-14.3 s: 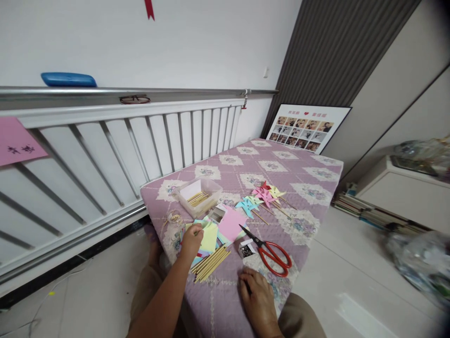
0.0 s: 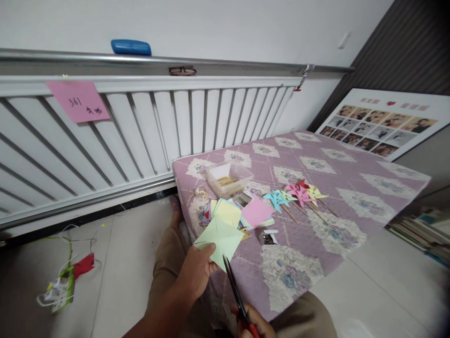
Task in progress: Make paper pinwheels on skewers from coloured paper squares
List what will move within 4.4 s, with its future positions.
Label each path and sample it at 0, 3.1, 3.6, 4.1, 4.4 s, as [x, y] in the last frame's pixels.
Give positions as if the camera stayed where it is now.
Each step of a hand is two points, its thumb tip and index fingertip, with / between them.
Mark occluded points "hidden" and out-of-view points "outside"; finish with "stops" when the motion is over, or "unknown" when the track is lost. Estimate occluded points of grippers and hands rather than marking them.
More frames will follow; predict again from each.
light green paper square: [219, 241] [223, 245] [217, 253] [231, 276] [240, 264]
red-handled scissors: hidden hidden [270, 286] [260, 277] [269, 273]
left hand: [217, 245]/[220, 238] [224, 249]/[229, 247] [212, 254]/[219, 243] [226, 269]/[234, 267] [227, 268]/[237, 264]

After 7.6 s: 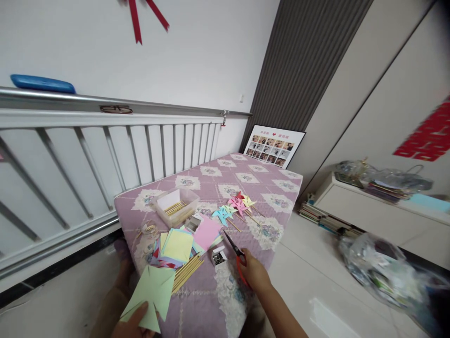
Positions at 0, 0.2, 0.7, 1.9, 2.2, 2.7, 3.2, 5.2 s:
light green paper square: [151, 290] [154, 295] [163, 279] [139, 292] [120, 291] [108, 291] [114, 300] [164, 318]
red-handled scissors: [240, 255] [233, 249] stops
right hand: [239, 259]/[238, 251] [236, 255]/[234, 247] [212, 277]/[212, 265] [148, 311]/[145, 315] [129, 302]/[130, 316] [118, 295]/[118, 312] [123, 306]/[126, 322] [172, 330]/outside

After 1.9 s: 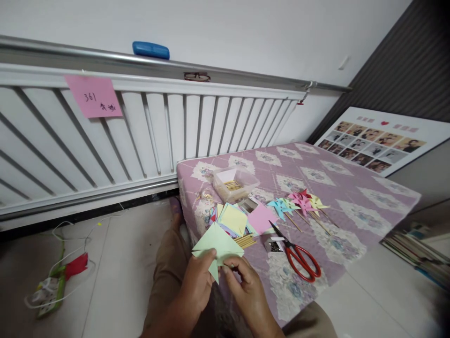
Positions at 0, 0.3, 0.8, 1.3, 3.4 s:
light green paper square: [217, 248] [203, 241] [193, 237] [198, 245] [237, 279]
left hand: [220, 266]/[219, 256] [203, 242]/[208, 247] unknown
right hand: [226, 267]/[224, 269] [211, 252]/[211, 263] [200, 243]/[201, 255] [206, 253]/[208, 266] [245, 292]/[245, 307]

